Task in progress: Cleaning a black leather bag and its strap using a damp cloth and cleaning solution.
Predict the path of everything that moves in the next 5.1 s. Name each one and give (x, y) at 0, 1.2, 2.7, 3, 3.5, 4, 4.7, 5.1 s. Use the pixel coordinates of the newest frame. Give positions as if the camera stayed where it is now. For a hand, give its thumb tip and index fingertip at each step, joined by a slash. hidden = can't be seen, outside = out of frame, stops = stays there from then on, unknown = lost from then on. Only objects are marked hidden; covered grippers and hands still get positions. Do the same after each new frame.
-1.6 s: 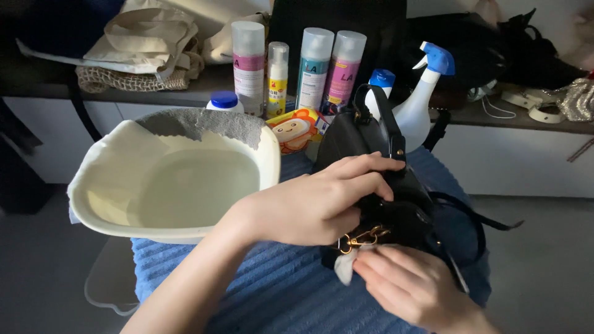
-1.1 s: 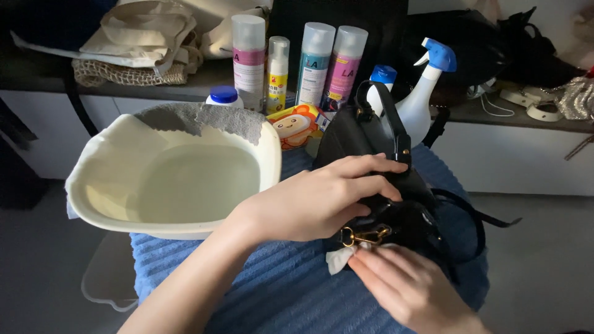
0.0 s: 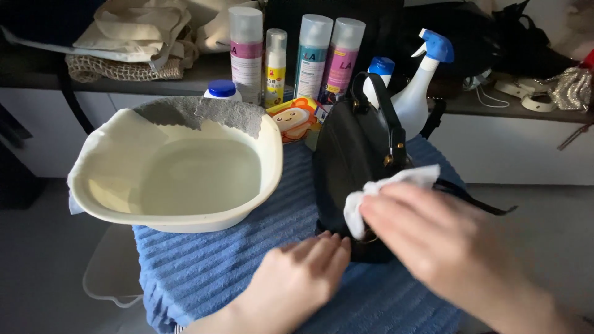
black leather handbag with strap: (360, 167) (367, 168) (375, 173) (375, 170) (377, 168) (378, 170) (386, 172) (383, 171)
white cleaning cloth: (376, 197) (364, 222) (405, 215) (425, 212) (424, 213) (432, 213) (412, 221) (410, 226)
left hand: (338, 252)/(345, 243) (339, 255)/(341, 256) (399, 178)/(412, 157) (389, 213)/(412, 163) (397, 242)/(413, 166) (399, 238)/(415, 166) (394, 236)/(417, 177) (392, 236)/(414, 174)
right hand: (380, 219)/(366, 204) (365, 259)/(353, 239) (396, 211)/(411, 214) (421, 197)/(437, 189) (412, 192)/(421, 192) (441, 189)/(441, 189) (415, 229)/(411, 220) (412, 237)/(404, 234)

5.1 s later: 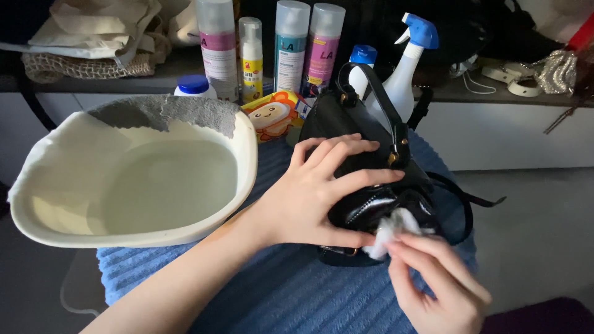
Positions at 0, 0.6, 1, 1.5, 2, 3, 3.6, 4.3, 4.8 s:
black leather handbag with strap: (364, 172) (366, 172) (365, 168) (364, 167) (365, 171) (357, 174) (344, 181) (353, 181) (339, 177)
white cleaning cloth: (394, 230) (393, 223) (394, 214) (389, 219) (383, 233) (443, 266) (399, 285) (423, 211) (391, 220)
left hand: (375, 243)/(396, 174) (374, 250)/(397, 175) (368, 264)/(396, 173) (376, 256)/(397, 173) (371, 279)/(396, 174) (335, 238)/(320, 223) (285, 222)/(296, 207) (381, 256)/(394, 209) (361, 242)/(364, 214)
right hand: (396, 242)/(388, 239) (384, 240)/(384, 235) (379, 237)/(360, 225) (398, 243)/(375, 233) (395, 251)/(373, 245) (411, 245)/(411, 240) (369, 247)/(379, 268) (445, 201)/(442, 193) (413, 232)/(395, 194)

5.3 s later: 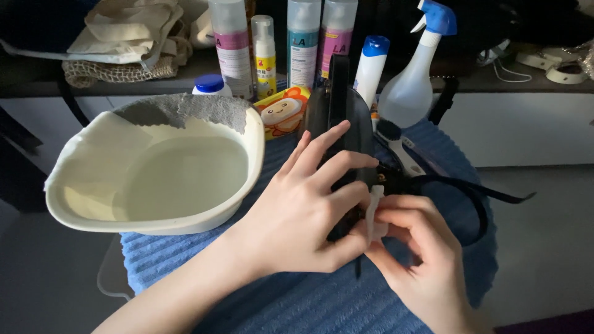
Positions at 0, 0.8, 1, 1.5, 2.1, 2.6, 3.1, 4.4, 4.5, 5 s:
black leather handbag with strap: (340, 169) (339, 168) (338, 166) (340, 166) (339, 164) (339, 164) (336, 163) (338, 161) (335, 161) (327, 158)
white cleaning cloth: (376, 217) (384, 226) (378, 227) (396, 240) (406, 242) (409, 242) (408, 253) (448, 234) (405, 204) (367, 178)
left hand: (366, 219)/(360, 208) (373, 232)/(362, 211) (380, 220)/(363, 209) (378, 222)/(365, 208) (380, 225)/(363, 209) (384, 222)/(374, 210) (388, 216)/(369, 223) (385, 211)/(370, 204) (379, 206)/(363, 201) (359, 194)/(344, 204)
right hand: (360, 240)/(373, 215) (394, 221)/(397, 228) (384, 215)/(404, 228) (395, 231)/(426, 245) (428, 235)/(426, 230) (431, 231)/(432, 237) (428, 235)/(431, 247) (434, 221)/(457, 184) (429, 195)/(420, 174) (355, 179)/(353, 183)

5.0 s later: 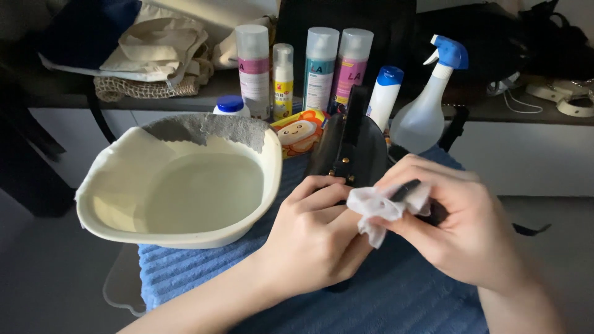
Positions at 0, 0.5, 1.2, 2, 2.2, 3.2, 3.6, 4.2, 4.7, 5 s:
black leather handbag with strap: (345, 184) (347, 182) (349, 183) (348, 192) (351, 189) (341, 198) (365, 204) (372, 205) (366, 184) (344, 192)
white cleaning cloth: (384, 206) (383, 178) (391, 179) (399, 172) (415, 158) (403, 180) (438, 240) (455, 263) (434, 218) (394, 230)
left hand: (376, 221)/(361, 230) (390, 211)/(365, 217) (392, 220)/(362, 227) (370, 245)/(365, 244) (347, 257)/(371, 251) (281, 248)/(282, 234) (325, 243)/(319, 236) (332, 249)/(319, 245) (328, 291)/(306, 281) outside
right hand: (372, 206)/(371, 210) (396, 168)/(377, 174) (395, 164)/(411, 201) (409, 152)/(401, 162) (429, 135)/(412, 151) (396, 168)/(414, 188) (380, 251)/(414, 195) (411, 242)/(443, 186) (425, 160)/(422, 130) (380, 180)/(373, 158)

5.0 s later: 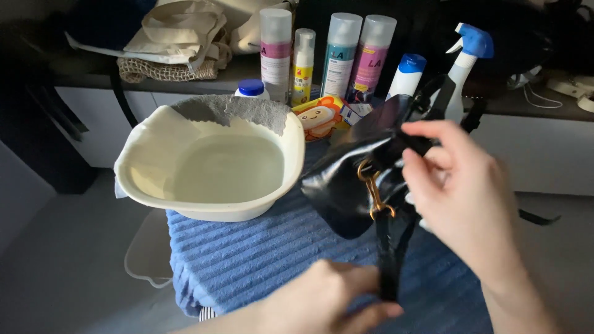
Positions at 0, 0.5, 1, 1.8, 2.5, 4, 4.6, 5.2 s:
black leather handbag with strap: (373, 167) (360, 180) (369, 182) (371, 173) (374, 173) (379, 171) (382, 170) (391, 165)
white cleaning cloth: (420, 204) (413, 212) (472, 261) (486, 153) (405, 187) (420, 192) (435, 204) (432, 214)
left hand: (396, 313)/(380, 302) outside/(463, 307) (431, 329)/(411, 300) (401, 177)/(398, 188) (399, 182)/(400, 185) (404, 188)/(391, 188) (408, 189)/(393, 191) (413, 188)/(402, 191)
right hand: (408, 157)/(402, 136) (371, 213)/(366, 175) (417, 266)/(439, 266) (441, 162)/(453, 134) (416, 207)/(420, 211) (417, 204)/(423, 190) (433, 207)/(451, 214) (427, 210)/(460, 221)

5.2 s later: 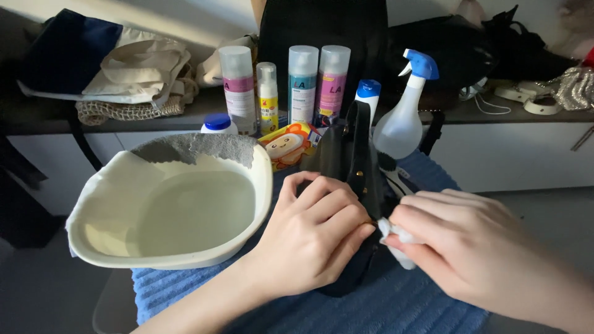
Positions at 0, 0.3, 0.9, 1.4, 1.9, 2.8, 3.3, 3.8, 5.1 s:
black leather handbag with strap: (347, 199) (347, 203) (346, 203) (347, 203) (340, 203) (328, 199) (328, 197) (326, 192) (332, 190)
white cleaning cloth: (397, 239) (407, 239) (409, 251) (404, 246) (418, 228) (384, 209) (366, 231) (381, 225) (394, 225)
left hand: (370, 222)/(361, 225) (365, 221)/(360, 224) (365, 221)/(357, 227) (361, 223)/(357, 234) (335, 212)/(337, 247) (306, 194)/(291, 236) (347, 219)/(321, 248) (322, 229)/(290, 263) (352, 261)/(303, 276)
right hand: (391, 237)/(424, 244) (412, 235)/(428, 247) (396, 239)/(428, 244) (387, 244)/(408, 244) (396, 210)/(418, 226) (358, 180)/(398, 193) (346, 213)/(381, 215) (363, 220)/(388, 218) (378, 216)/(393, 227)

